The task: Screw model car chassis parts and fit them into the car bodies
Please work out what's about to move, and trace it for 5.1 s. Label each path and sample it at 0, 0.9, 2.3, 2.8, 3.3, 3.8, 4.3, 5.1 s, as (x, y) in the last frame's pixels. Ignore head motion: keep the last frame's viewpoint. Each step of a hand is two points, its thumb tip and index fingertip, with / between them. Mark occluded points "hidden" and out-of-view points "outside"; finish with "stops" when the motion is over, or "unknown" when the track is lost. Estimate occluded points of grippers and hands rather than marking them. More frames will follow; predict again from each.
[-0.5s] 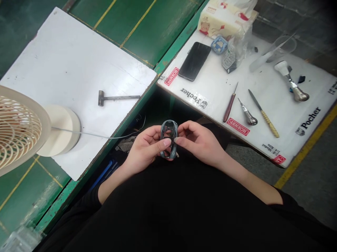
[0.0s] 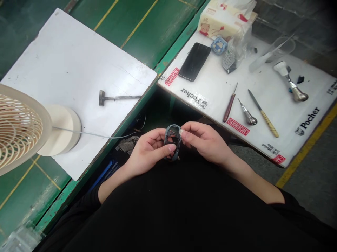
left hand: (178, 149)/(175, 136) (175, 144)/(174, 135) (172, 138)/(175, 133) (172, 138)/(172, 132) stops
right hand: (175, 135)/(179, 139) (172, 144)/(176, 131) (176, 144)/(175, 131) (176, 140)/(177, 137) (175, 142)/(181, 141) (174, 145)/(183, 142) (176, 140)/(182, 144) (177, 144)/(184, 143)

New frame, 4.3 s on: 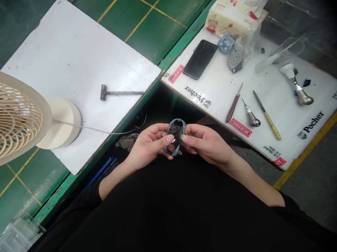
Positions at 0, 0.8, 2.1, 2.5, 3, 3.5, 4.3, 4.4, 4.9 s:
grey-blue model car body: (175, 138) (176, 138) (173, 138) (173, 137) (182, 139) (180, 139) (182, 134) (182, 135) (179, 132)
left hand: (175, 136)/(175, 129) (177, 137)/(174, 129) (176, 147)/(169, 135) (175, 144)/(165, 139) (176, 135)/(173, 133) (176, 134)/(173, 132) (177, 142)/(177, 131) (177, 140)/(177, 131) (174, 142)/(171, 131)
right hand: (180, 138)/(184, 142) (180, 141)/(187, 141) (181, 142)/(180, 142) (180, 142)/(179, 142) (185, 121)/(188, 129) (184, 122)/(187, 130) (188, 120)/(190, 128) (189, 120)/(189, 128) (188, 125)/(189, 130)

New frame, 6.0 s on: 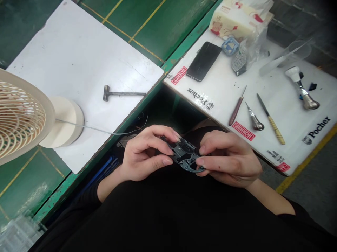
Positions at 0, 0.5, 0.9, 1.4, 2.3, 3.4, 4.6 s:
left hand: (172, 160)/(174, 156) (174, 160)/(175, 155) (173, 160)/(174, 154) (174, 166)/(171, 157) (173, 162)/(170, 156) (175, 169)/(169, 158) (163, 167)/(170, 148)

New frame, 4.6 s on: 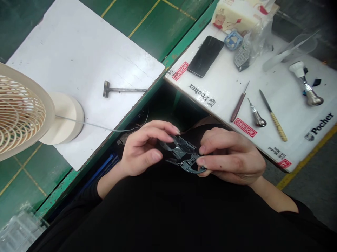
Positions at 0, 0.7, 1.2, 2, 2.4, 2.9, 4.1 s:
grey-blue model car body: (183, 153) (169, 136) (171, 154) (173, 152) (175, 155) (181, 164) (182, 164)
left hand: (165, 161)/(172, 142) (172, 133)/(171, 124) (165, 145)/(167, 143) (168, 152)/(169, 140) (171, 151)/(168, 146) (172, 157)/(171, 151) (174, 158)/(171, 153)
right hand: (201, 167)/(199, 168) (181, 129)/(179, 125) (177, 149)/(174, 145) (183, 146)/(180, 141) (181, 153)/(181, 150) (179, 150)/(179, 153) (180, 150)/(181, 154)

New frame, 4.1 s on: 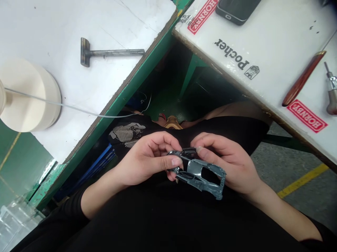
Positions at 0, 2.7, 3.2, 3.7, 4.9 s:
grey-blue model car body: (197, 174) (215, 164) (210, 162) stops
translucent plastic glue pipette: hidden (311, 202) (265, 187) (258, 186) (259, 191)
left hand: (184, 163)/(179, 153) (212, 151)/(197, 145) (211, 152)/(196, 147) (211, 153)/(197, 147) (210, 157)/(196, 148)
right hand: (194, 149)/(195, 156) (238, 192)/(266, 163) (219, 185)/(232, 165) (226, 189)/(230, 162) (227, 193)/(230, 173)

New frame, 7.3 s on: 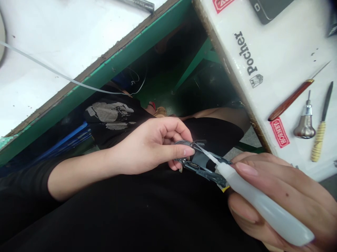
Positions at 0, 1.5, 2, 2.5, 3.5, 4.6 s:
grey-blue model car body: (202, 163) (205, 161) (205, 162) (208, 156) (200, 144) (200, 152)
translucent plastic glue pipette: (258, 200) hidden (326, 124) outside outside outside
red-brown handled needle file: (298, 93) (298, 93) (298, 93) (298, 93) (298, 93) (272, 152)
left hand: (205, 158)/(190, 146) (201, 150)/(191, 143) (208, 149)/(190, 142) (208, 143)/(188, 137) (210, 136)/(181, 129) (204, 142)/(183, 134)

